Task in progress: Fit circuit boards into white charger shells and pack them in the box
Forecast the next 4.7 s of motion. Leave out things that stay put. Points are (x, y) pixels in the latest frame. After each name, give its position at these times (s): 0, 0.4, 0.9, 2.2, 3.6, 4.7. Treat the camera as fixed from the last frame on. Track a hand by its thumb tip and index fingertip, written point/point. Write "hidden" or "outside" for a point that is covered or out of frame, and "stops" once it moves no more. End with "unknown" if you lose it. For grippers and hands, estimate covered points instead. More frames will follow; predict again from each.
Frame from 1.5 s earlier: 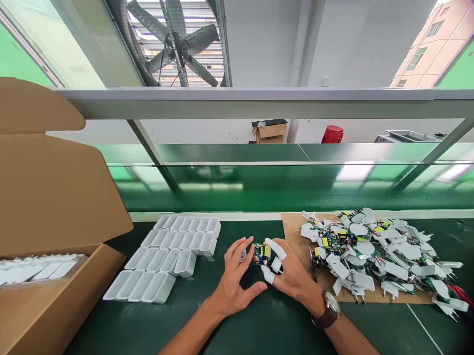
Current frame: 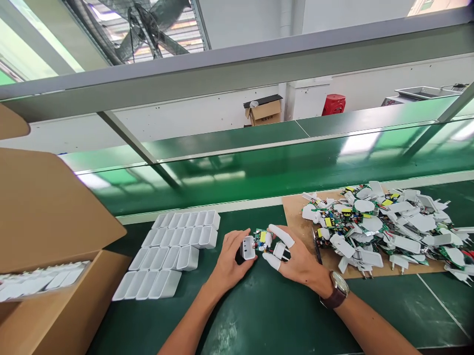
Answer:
green circuit board with white plug: (263, 240) (259, 246) (258, 247) (263, 257) (244, 248) (257, 234)
left hand: (253, 256)/(251, 233) (250, 251)/(249, 231) (252, 253)/(252, 233) (260, 261)/(260, 239) (245, 250)/(246, 240) (259, 263)/(244, 234)
right hand: (270, 252)/(267, 227) (269, 258)/(257, 239) (268, 259)/(257, 239) (260, 270)/(255, 238) (262, 258)/(247, 248) (259, 246)/(251, 246)

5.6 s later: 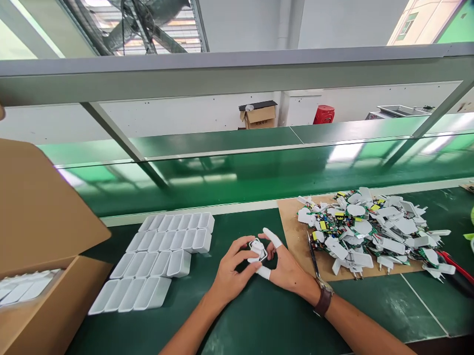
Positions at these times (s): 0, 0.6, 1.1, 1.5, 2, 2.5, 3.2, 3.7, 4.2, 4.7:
white charger shell: (257, 251) (257, 256) (253, 226) (268, 216) stops
white charger shell: (202, 240) (202, 240) (202, 240) (202, 240) (202, 240) (237, 245) (243, 249) (243, 250) (239, 248) (234, 242)
green circuit board with white plug: hidden hidden hidden hidden hidden hidden (324, 221) (287, 266) (261, 262) (257, 263)
left hand: (256, 260)/(258, 255) (259, 268)/(264, 250) (257, 233)/(256, 224) (272, 220)/(269, 213) (191, 218)/(184, 210) (236, 254)/(232, 256) (246, 261)/(247, 261) (246, 260)/(246, 260) (244, 258)/(244, 257) (236, 254)/(236, 231)
right hand: (259, 266)/(261, 234) (259, 271)/(257, 235) (255, 274)/(252, 258) (253, 281)/(257, 280) (258, 279)/(257, 276) (256, 278)/(255, 267) (334, 225)/(322, 222) (290, 258)/(275, 246) (289, 239)/(283, 233) (256, 261)/(260, 246)

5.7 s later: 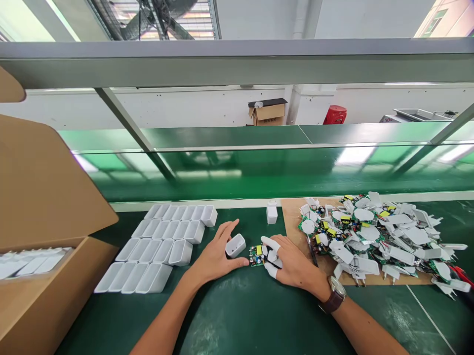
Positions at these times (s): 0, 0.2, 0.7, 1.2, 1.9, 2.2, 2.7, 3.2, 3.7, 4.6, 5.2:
white charger shell: (236, 246) (239, 249) (246, 246) (248, 248) (249, 248) (248, 248) (257, 250) (248, 251) (254, 248) (255, 248) (252, 250)
green circuit board with white plug: (258, 255) (261, 246) (258, 250) (259, 248) (259, 247) (259, 247) (251, 245) (240, 244) (243, 247) (247, 248) (245, 242)
left hand: (245, 260)/(239, 222) (245, 266)/(245, 234) (246, 252)/(252, 229) (247, 252)/(256, 231) (248, 253)/(256, 232) (248, 253)/(256, 232) (255, 262)/(260, 237) (249, 257)/(238, 219) (252, 259)/(237, 221) (247, 251)/(246, 231) (251, 257)/(242, 227)
right hand: (271, 261)/(260, 240) (275, 254)/(264, 232) (278, 261)/(265, 241) (277, 264)/(264, 239) (275, 262)/(265, 237) (275, 261)/(265, 237) (264, 266)/(261, 244) (260, 255)/(245, 246) (260, 256)/(245, 249) (260, 257)/(257, 242) (258, 252)/(252, 239)

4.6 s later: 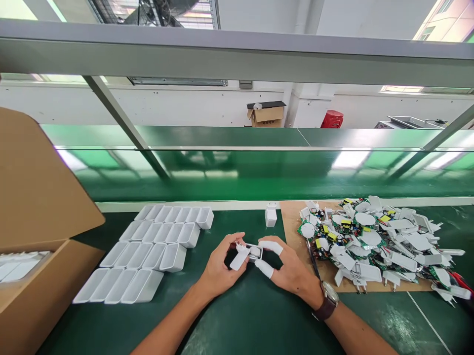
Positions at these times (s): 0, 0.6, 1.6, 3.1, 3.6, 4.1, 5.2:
white charger shell: (253, 252) (250, 255) (255, 250) (260, 214) (263, 217) stops
green circuit board with white plug: (246, 253) (244, 246) (252, 240) hidden hidden hidden hidden
white charger shell: (205, 217) (205, 217) (205, 217) (205, 217) (206, 219) (240, 241) (236, 238)
green circuit board with white plug: hidden hidden hidden hidden hidden (308, 223) (270, 259)
left hand: (245, 256)/(244, 235) (249, 262)/(240, 230) (247, 255)/(243, 233) (269, 223)/(263, 216) (211, 218)/(207, 216) (249, 252)/(246, 248) (233, 246)/(236, 239)
right hand: (259, 263)/(256, 246) (256, 257)/(251, 243) (259, 258)/(255, 249) (259, 274)/(254, 254) (257, 273)/(255, 267) (306, 240)/(302, 238) (274, 278)/(265, 264)

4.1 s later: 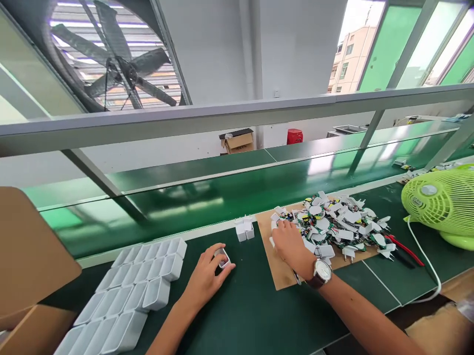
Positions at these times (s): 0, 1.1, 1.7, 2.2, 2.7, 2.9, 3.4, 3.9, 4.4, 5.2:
white charger shell: (222, 258) (217, 257) (223, 264) (223, 266) (227, 266) stops
green circuit board with white plug: (276, 225) (247, 263) (246, 262) (242, 263) (234, 259) (233, 260) (233, 259) (232, 258) (225, 258) (220, 263)
left hand: (229, 264)/(227, 262) (213, 263)/(216, 256) (227, 275)/(223, 252) (225, 278)/(221, 244) (227, 273)/(224, 243) (225, 275)/(225, 243) (226, 275)/(226, 243) (227, 275)/(226, 242) (230, 273)/(225, 243) (213, 261)/(209, 237)
right hand: (277, 240)/(274, 240) (252, 279)/(243, 269) (257, 269)/(242, 254) (257, 264)/(243, 255) (250, 267)/(235, 252) (250, 267)/(234, 250) (250, 268)/(234, 249) (248, 267)/(234, 248) (240, 269)/(234, 251) (235, 269)/(221, 263)

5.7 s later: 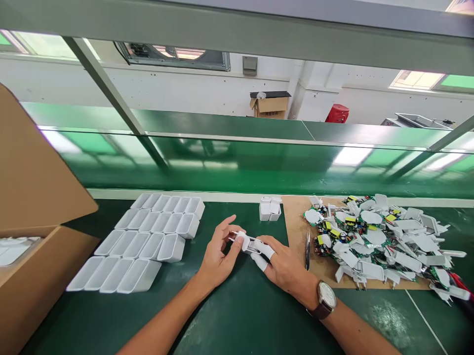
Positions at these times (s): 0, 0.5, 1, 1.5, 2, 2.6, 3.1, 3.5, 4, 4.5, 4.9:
white charger shell: (251, 246) (252, 248) (258, 249) (255, 246) (257, 249) (256, 249) (256, 250) (242, 230) (242, 231) stops
green circuit board with white plug: (245, 242) (245, 243) (253, 233) (256, 237) (258, 241) (254, 242) (255, 242) hidden hidden hidden hidden
metal tweezers: (307, 250) (307, 250) (307, 250) (307, 250) (307, 250) (307, 250) (308, 279) (297, 247) (282, 263) (284, 272) (284, 276)
left hand: (240, 238)/(236, 219) (241, 238)/(238, 221) (258, 262)/(245, 228) (259, 262)/(248, 230) (258, 257)/(258, 253) (257, 261)/(265, 252) (258, 263)/(262, 242) (231, 226)/(240, 219) (233, 227)/(243, 218) (235, 230)/(242, 218) (237, 232)/(242, 218)
right hand: (257, 255)/(249, 244) (257, 258)/(250, 247) (265, 240)/(256, 243) (263, 241)/(256, 240) (254, 263)/(258, 227) (254, 266)/(255, 227) (304, 258)/(292, 258) (291, 249)/(283, 244) (260, 257)/(253, 249) (265, 262)/(258, 258) (268, 265)/(258, 257)

